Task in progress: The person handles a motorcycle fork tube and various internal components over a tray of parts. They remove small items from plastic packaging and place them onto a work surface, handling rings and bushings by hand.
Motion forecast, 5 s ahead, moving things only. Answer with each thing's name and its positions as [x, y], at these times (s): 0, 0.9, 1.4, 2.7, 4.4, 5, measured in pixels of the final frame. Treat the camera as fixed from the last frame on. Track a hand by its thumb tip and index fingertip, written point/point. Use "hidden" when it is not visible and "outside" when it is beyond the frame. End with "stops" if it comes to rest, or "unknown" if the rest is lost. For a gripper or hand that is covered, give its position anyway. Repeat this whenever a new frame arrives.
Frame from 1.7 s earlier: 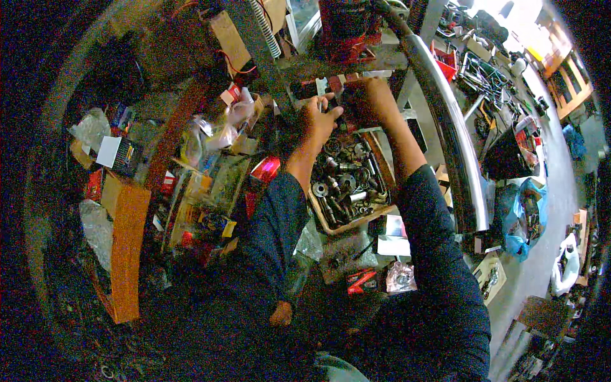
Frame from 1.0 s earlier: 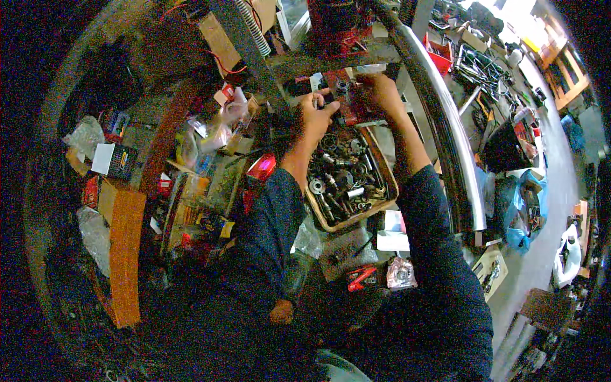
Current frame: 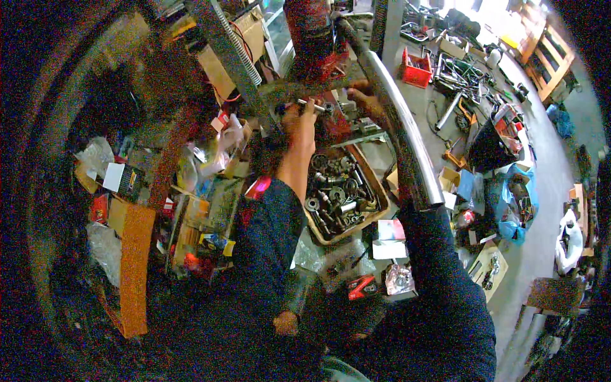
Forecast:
chrome fork tube (jack handle): [398, 119] [398, 119] [398, 119] [435, 6] outside [388, 87]
left hand: [312, 101]/[311, 100] [315, 101]/[316, 97] [326, 96]/[328, 95] [321, 98]/[324, 96] [328, 105]/[333, 105] [323, 101]/[325, 102]
right hand: [353, 94]/[354, 90] [313, 88]/[316, 104] [311, 74]/[326, 87] [456, 72]/[461, 51] [425, 18]/outside [400, 149]/[400, 128]

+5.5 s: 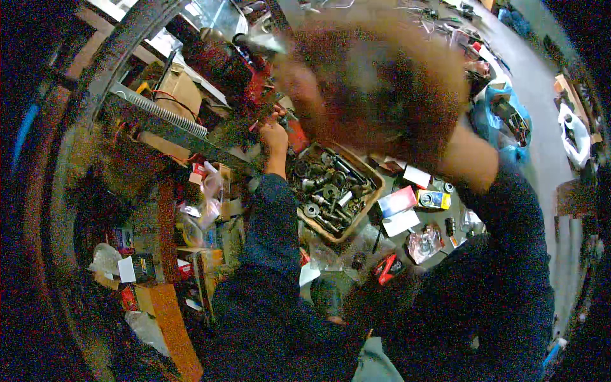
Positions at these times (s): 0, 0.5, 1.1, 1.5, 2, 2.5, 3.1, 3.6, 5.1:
chrome fork tube (jack handle): [267, 43] [395, 42] [392, 92] [334, 145] stops
short steel pin: [284, 115] [282, 112] [282, 119] [283, 126] [408, 151] [447, 190] [440, 198] [429, 190] hidden
small metal rocker arm: hidden hidden [287, 119] [292, 123] [418, 160] [453, 207] [448, 206] [449, 210] [461, 227]
left hand: [286, 109]/[291, 110] [283, 119]/[285, 114] [286, 116]/[284, 112] [299, 126]/[290, 119] [416, 155]/[411, 147] [453, 197]/[453, 195] [446, 210]/[446, 198] [439, 197]/[434, 195] [432, 242]/[429, 232]
right hand: [327, 100]/[326, 75] [405, 51]/[408, 32] [389, 119]/[394, 80] [386, 125]/[380, 104] [422, 163]/[411, 149] [460, 207]/[449, 196] [460, 206]/[447, 201] [461, 208]/[447, 206] [463, 224]/[460, 224]

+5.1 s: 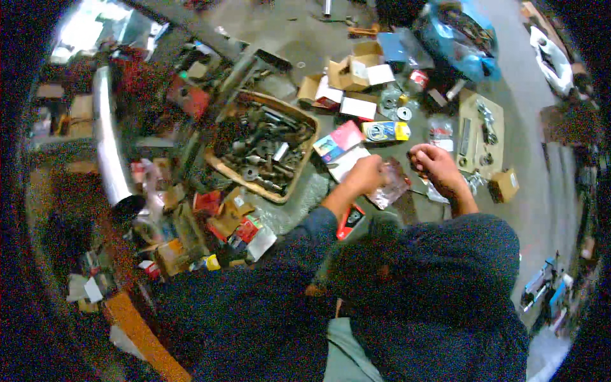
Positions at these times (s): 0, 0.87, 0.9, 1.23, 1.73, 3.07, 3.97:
small metal rocker arm: [414, 157] [411, 156] [411, 156] [409, 158] [480, 190] hidden hidden
left hand: [384, 181]/[378, 170] [365, 171]/[359, 164] [366, 172]/[361, 165] [368, 172]/[364, 169] [391, 189]/[388, 183] [250, 119]/[242, 120] [424, 185]/[417, 179]
right hand: [416, 153]/[412, 154] [410, 161]/[410, 165] [411, 161]/[411, 165] [417, 162]/[416, 164] [479, 193]/[481, 194] [427, 204]/[427, 207] [448, 203]/[450, 198]

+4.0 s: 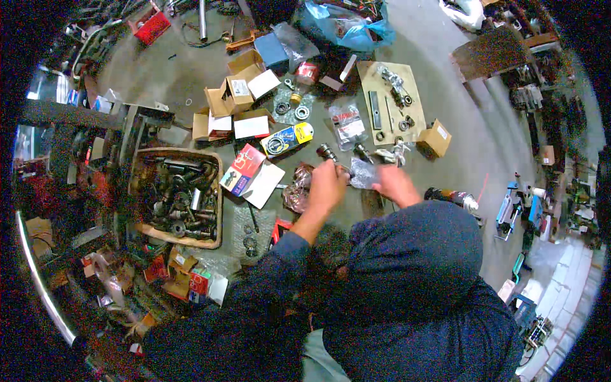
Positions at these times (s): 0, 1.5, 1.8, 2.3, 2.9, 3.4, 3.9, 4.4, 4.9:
steel bushing ring: hidden [263, 184] [269, 183] hidden hidden [219, 159] [197, 378] [161, 325] [166, 301]
left hand: [347, 175]/[337, 172] [265, 189]/[256, 186] [272, 189]/[266, 193] [277, 189]/[271, 188] [258, 176]/[253, 176] [227, 176]/[212, 174] [196, 348]/[194, 346] [235, 378]/[235, 379] outside
right hand: [380, 182]/[381, 176] [262, 179]/[254, 177] [270, 172]/[262, 186] [284, 196]/[286, 193] [266, 178]/[255, 172] [229, 145]/[232, 139] [197, 378]/[179, 372] [157, 333]/[159, 315] [164, 305]/[159, 293]

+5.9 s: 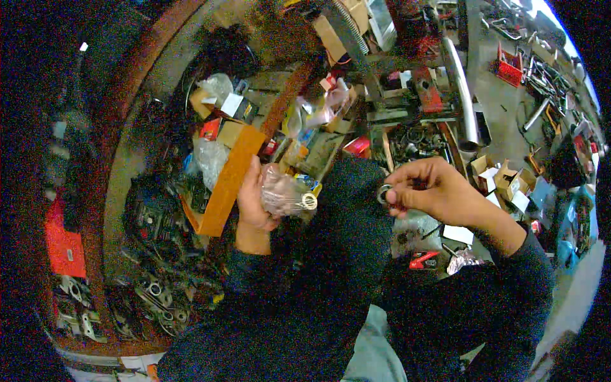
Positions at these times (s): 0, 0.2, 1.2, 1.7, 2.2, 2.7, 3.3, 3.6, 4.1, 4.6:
steel bushing ring: [386, 195] [380, 194] [371, 171] hidden hidden hidden hidden hidden hidden hidden
clear plastic bag with metal parts: [286, 194] [286, 187] [321, 176] [348, 181] [364, 175] [271, 198] hidden hidden hidden hidden
left hand: [251, 161]/[270, 179] [254, 157]/[273, 166] [312, 158]/[306, 168] [340, 157]/[331, 169] [351, 156]/[347, 169] [246, 178]/[248, 188] [256, 218]/[252, 213] [247, 225]/[243, 221] [291, 217]/[289, 213] [415, 172]/[425, 164]
right hand: [391, 193]/[387, 197] [389, 195]/[383, 196] [379, 183]/[375, 171] [365, 183]/[366, 164] [388, 172]/[382, 159] [416, 165]/[405, 143] [420, 188]/[413, 173] [426, 191]/[419, 179] [457, 193]/[458, 186] [483, 181]/[488, 177]

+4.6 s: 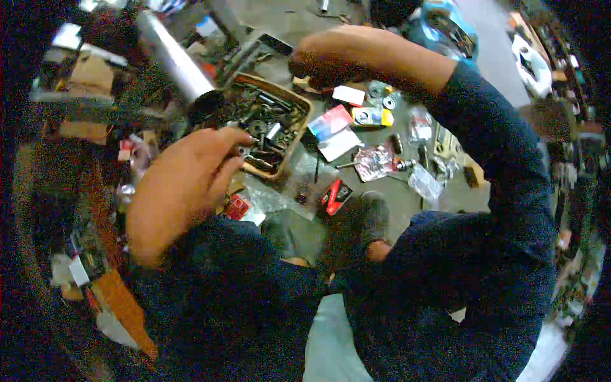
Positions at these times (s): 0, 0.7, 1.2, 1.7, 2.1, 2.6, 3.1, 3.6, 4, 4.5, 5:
red-printed plastic packet: [374, 162] [374, 162] [374, 162] [374, 162] [374, 162] [374, 162] [374, 162] [367, 162] [375, 155] [372, 134] [354, 120]
small shiny bearing: hidden hidden hidden hidden hidden hidden hidden hidden hidden [375, 125] [378, 110]
empty clear plastic bag: [426, 183] [426, 183] [426, 183] [426, 183] [426, 182] [463, 165] stops
left hand: [237, 160]/[239, 139] [287, 127]/[294, 104] [304, 136]/[316, 108] [322, 135]/[333, 109] [327, 135]/[338, 109] [328, 134]/[339, 109] [322, 134]/[331, 110] [315, 134]/[325, 109] [315, 133]/[323, 109] [366, 136]/[358, 112] [329, 110]/[333, 97]
right hand: [318, 85]/[319, 77] [389, 109]/[384, 100] [361, 123]/[361, 122] [384, 117]/[384, 116] [420, 181]/[427, 177] [415, 143]/[418, 143] [368, 154]/[367, 155] [368, 169]/[366, 162] [380, 155]/[377, 150] [379, 135]/[375, 129] [383, 117]/[383, 109]

